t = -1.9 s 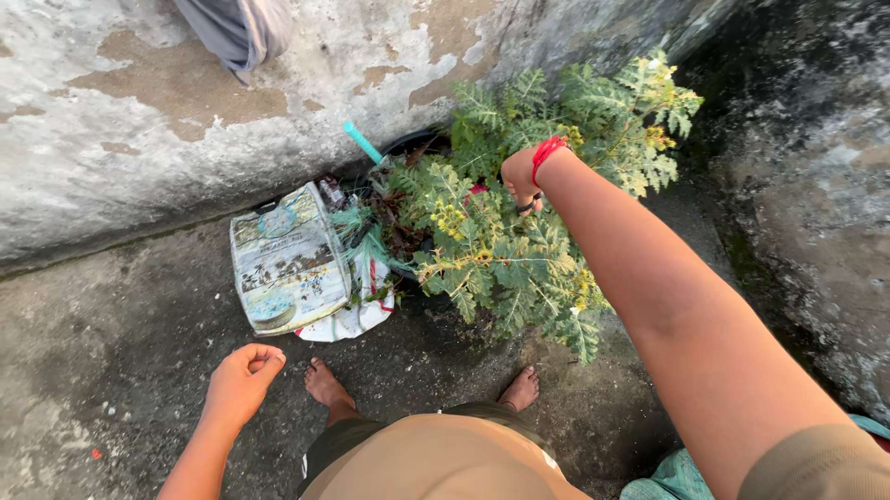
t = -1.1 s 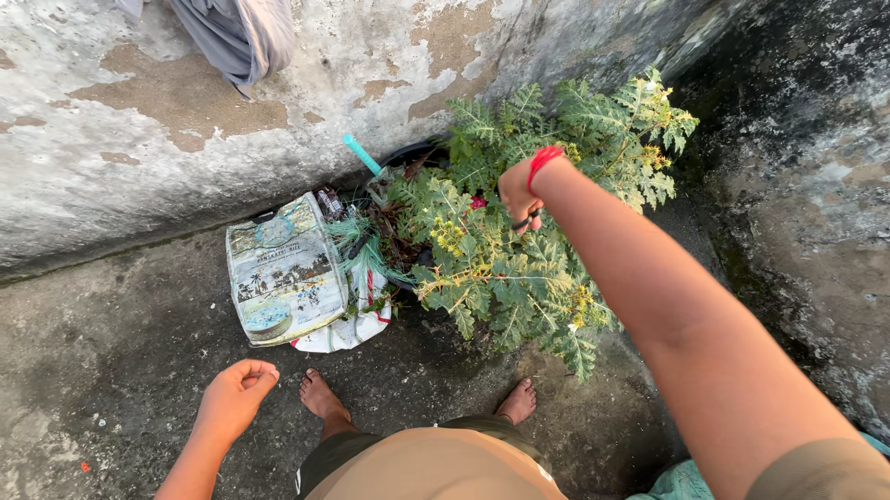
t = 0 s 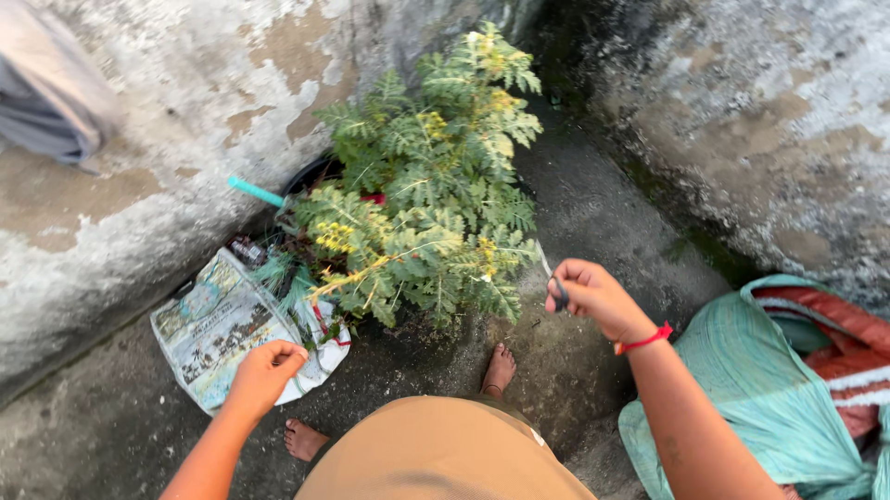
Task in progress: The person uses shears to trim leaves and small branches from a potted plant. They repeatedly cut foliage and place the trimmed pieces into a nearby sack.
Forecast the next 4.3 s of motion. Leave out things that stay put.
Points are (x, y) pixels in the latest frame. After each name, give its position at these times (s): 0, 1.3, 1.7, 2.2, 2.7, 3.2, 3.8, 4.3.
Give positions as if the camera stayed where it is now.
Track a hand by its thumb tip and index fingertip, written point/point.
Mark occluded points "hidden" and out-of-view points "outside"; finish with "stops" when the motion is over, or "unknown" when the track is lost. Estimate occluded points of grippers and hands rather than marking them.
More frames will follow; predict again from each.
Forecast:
small black-handled scissors: (552, 282) (414, 364) (388, 362) (344, 396) (315, 442) (333, 488) outside (304, 495)
left hand: (303, 356)/(303, 357) (235, 385)/(240, 387) (235, 369)/(238, 369) (210, 341)/(212, 339) (191, 376)/(193, 374) (174, 425)/(172, 426) (240, 458)/(238, 452) (217, 442)/(219, 441)
right hand: (551, 284)/(558, 291) (415, 375)/(440, 377) (382, 362)/(399, 370) (345, 401)/(358, 409) (316, 445)/(319, 460) (329, 490)/outside outside (300, 499)/outside

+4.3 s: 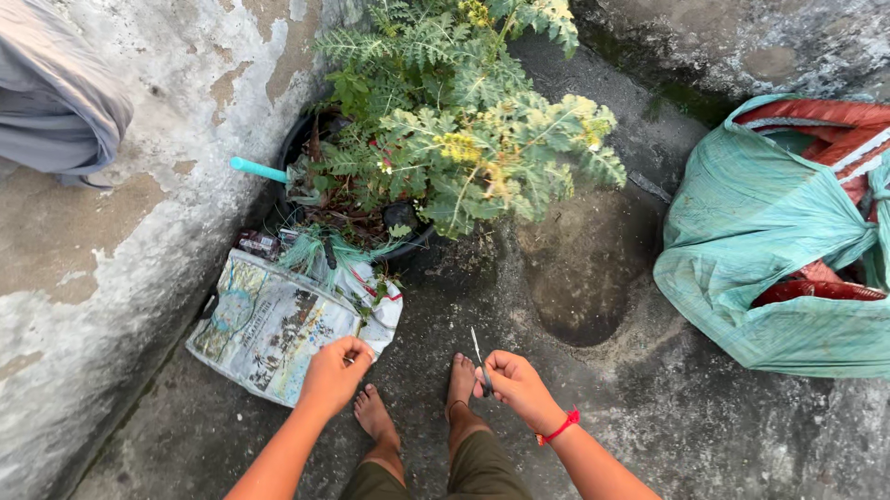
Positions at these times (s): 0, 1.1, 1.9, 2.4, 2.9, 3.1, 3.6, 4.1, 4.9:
small black-handled scissors: (481, 365) (423, 287) hidden hidden hidden hidden hidden (449, 300) (458, 260)
broad lobed leaf: hidden (474, 207) (474, 207) (458, 216) (456, 215) (457, 215) (449, 213) (439, 207) (434, 211)
left hand: (368, 354)/(366, 356) (408, 286)/(410, 284) (442, 268)/(439, 247) (444, 271)/(444, 262) (444, 273)/(443, 263) (442, 271)/(444, 264) (435, 266)/(437, 261) (412, 262)/(415, 259) (400, 259)/(401, 257)
right hand: (480, 369)/(490, 379) (423, 298)/(430, 299) (410, 299)/(405, 285) (413, 300)/(411, 296) (415, 301)/(413, 296) (415, 301)/(414, 297) (413, 302)/(413, 299) (458, 318)/(459, 313) (459, 269)/(482, 265)

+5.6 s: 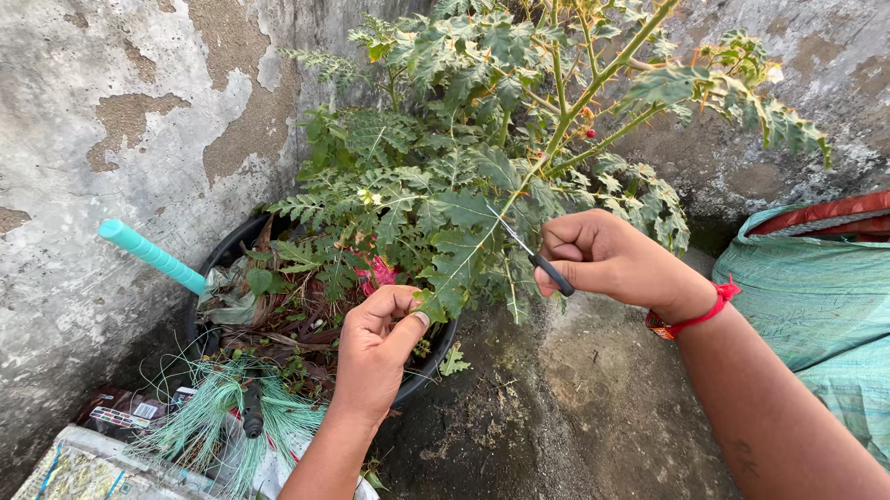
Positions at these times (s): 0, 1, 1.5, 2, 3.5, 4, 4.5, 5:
small black-handled scissors: (535, 258) hidden hidden hidden (471, 396) (466, 381) (461, 389) (461, 389)
broad lobed leaf: (458, 258) (360, 376) (305, 312) hidden (304, 312) stops
left hand: (423, 314)/(427, 311) (346, 357)/(338, 354) (314, 342)/(277, 318) (363, 317)/(355, 311) (496, 323)/(496, 329) (479, 325)/(482, 321) (336, 259)/(355, 267) (346, 238)/(364, 252)
right hand: (541, 270)/(588, 261) outside unknown

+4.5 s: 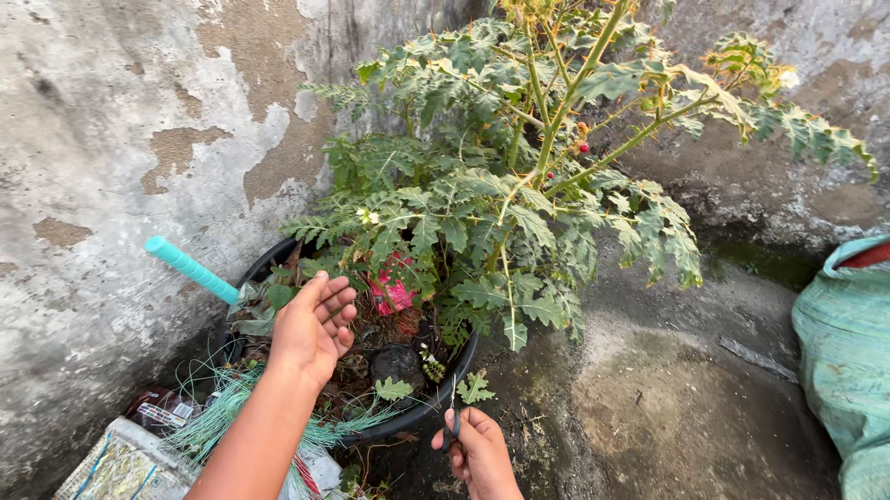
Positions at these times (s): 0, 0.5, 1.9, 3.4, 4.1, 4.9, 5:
small black-handled scissors: (453, 414) (453, 413) (424, 306) (410, 298) (380, 478) stops
lobed leaf sprig: (394, 228) (394, 228) (399, 269) (350, 311) (361, 361) (305, 373) (309, 374)
left hand: (322, 275)/(343, 283) (336, 254)/(353, 269) (344, 310)/(348, 319) (341, 311)/(346, 321) (348, 352)/(338, 355) (287, 344)/(275, 335) (292, 336)/(289, 331)
right hand: (452, 408)/(459, 429) (451, 409)/(460, 430) (421, 310)/(442, 327) (407, 304)/(435, 311) outside/(414, 494) stops

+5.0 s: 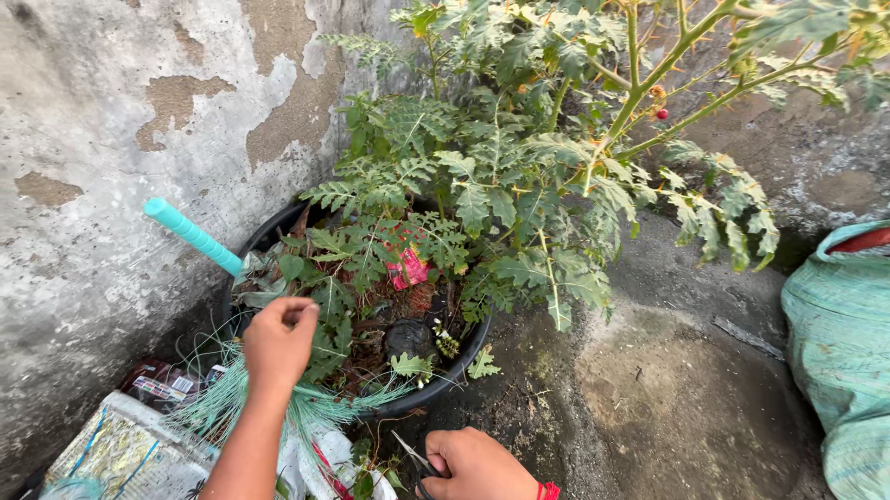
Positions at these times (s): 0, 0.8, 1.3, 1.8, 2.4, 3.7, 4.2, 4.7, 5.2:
small black-handled scissors: (419, 461) (420, 464) (419, 462) (408, 328) (365, 289) (373, 279) (363, 275) (364, 271) (411, 453)
fern-like green leaf: (369, 251) (370, 253) (369, 253) (355, 266) (349, 265) (348, 270) (343, 270) (346, 275) (329, 291)
left hand: (313, 309)/(308, 304) (359, 293)/(359, 293) (363, 299)/(361, 301) (335, 302)/(334, 305) (331, 302)/(332, 305) (321, 309)/(323, 311) (320, 309)/(322, 312) (320, 309)/(322, 313) (309, 305)/(305, 310)
right hand: (428, 484)/(452, 470) (429, 487)/(455, 472) (428, 487)/(456, 470) (408, 345)/(451, 338) (356, 295)/(374, 302) (358, 276)/(382, 282) (347, 274)/(372, 278) (357, 275)/(369, 276) (414, 467)/(450, 446)

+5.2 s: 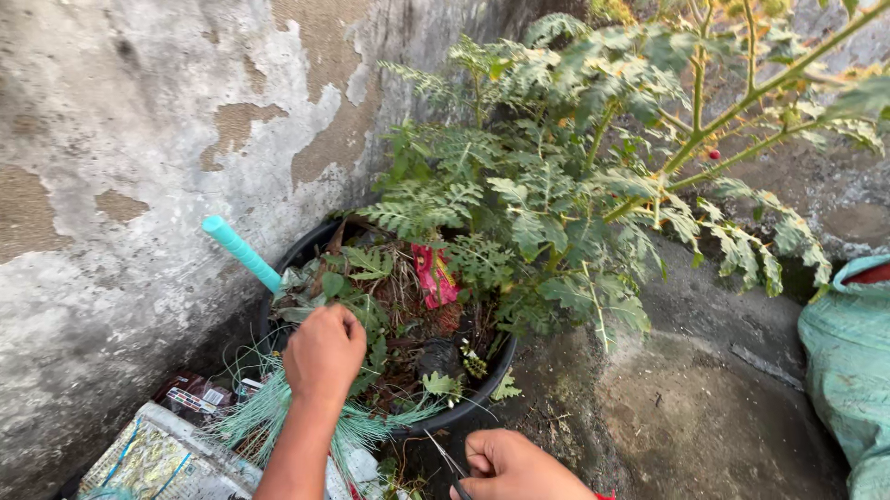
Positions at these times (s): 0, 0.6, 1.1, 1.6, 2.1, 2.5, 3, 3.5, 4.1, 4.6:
small black-handled scissors: (452, 469) (471, 375) (455, 279) (447, 280) (449, 273) (453, 302) (432, 279) (431, 256) (434, 251) (450, 275)
fern-like green leaf: (364, 308) (369, 283) stops
left hand: (353, 321)/(347, 326) (391, 336)/(365, 303) (398, 386)/(382, 364) (396, 386)/(384, 366) (394, 386)/(382, 366) (392, 385)/(381, 366) (394, 389)/(383, 370) (398, 392)/(386, 371) stops
right hand: (455, 483)/(491, 464) (467, 378)/(497, 391) (457, 264)/(457, 285) (449, 261)/(452, 284) (445, 264)/(463, 282) (454, 290)/(461, 309) (430, 283)/(461, 291) (433, 236)/(435, 256) (431, 237)/(435, 245) (448, 282)/(476, 290)

